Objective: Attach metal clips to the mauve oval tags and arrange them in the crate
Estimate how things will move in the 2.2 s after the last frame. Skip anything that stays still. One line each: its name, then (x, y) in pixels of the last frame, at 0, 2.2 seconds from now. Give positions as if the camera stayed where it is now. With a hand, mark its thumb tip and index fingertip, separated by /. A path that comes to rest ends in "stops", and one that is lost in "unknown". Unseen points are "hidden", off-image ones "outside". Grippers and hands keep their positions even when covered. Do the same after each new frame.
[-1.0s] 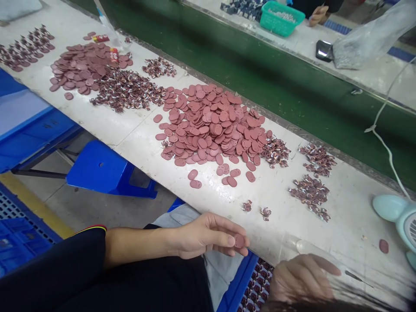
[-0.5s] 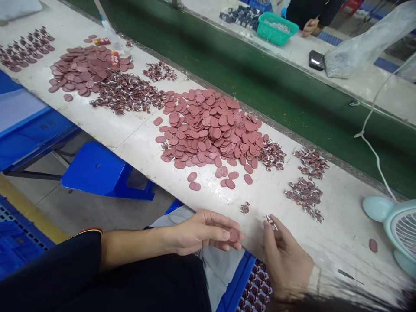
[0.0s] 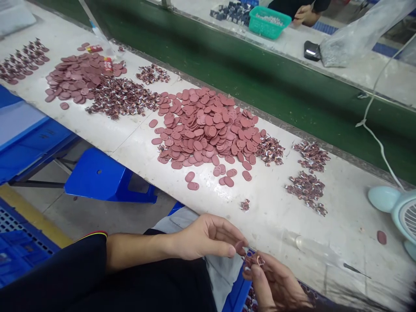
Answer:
mauve oval tag: (241, 249) outside
metal clip: (255, 259) outside
left hand: (239, 259)/(243, 241) (240, 195)/(239, 192)
right hand: (247, 259)/(257, 250) outside

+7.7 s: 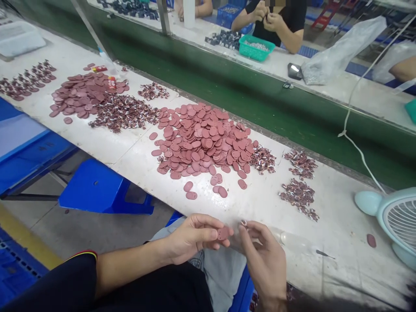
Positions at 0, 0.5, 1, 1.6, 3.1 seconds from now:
mauve oval tag: (222, 233) (236, 251) (236, 254) (245, 260) outside
metal clip: (244, 224) (247, 257) (246, 256) (258, 263) outside
left hand: (221, 235)/(223, 230) (235, 260)/(234, 246) (238, 263)/(230, 257) (246, 266)/(239, 262) (233, 218)/(233, 220)
right hand: (239, 225)/(241, 227) (244, 260)/(247, 255) (238, 260)/(241, 251) (248, 266)/(250, 259) outside

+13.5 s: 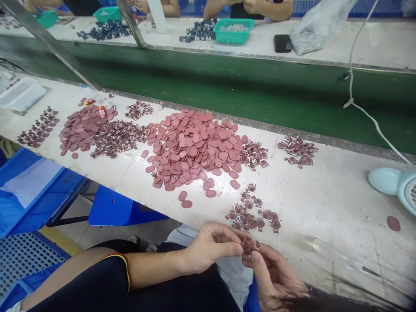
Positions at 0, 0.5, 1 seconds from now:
mauve oval tag: (247, 249) outside outside
metal clip: (254, 246) outside outside
left hand: (244, 251)/(241, 250) (236, 189)/(236, 191) (231, 194)/(226, 191)

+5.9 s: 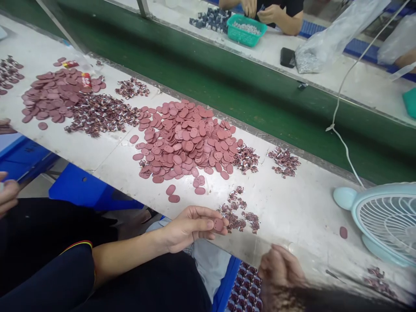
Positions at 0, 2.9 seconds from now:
mauve oval tag: (218, 224) (233, 244)
left hand: (217, 224)/(221, 219) (233, 254)/(228, 246)
right hand: (248, 254)/(250, 238) (239, 243)/(237, 238)

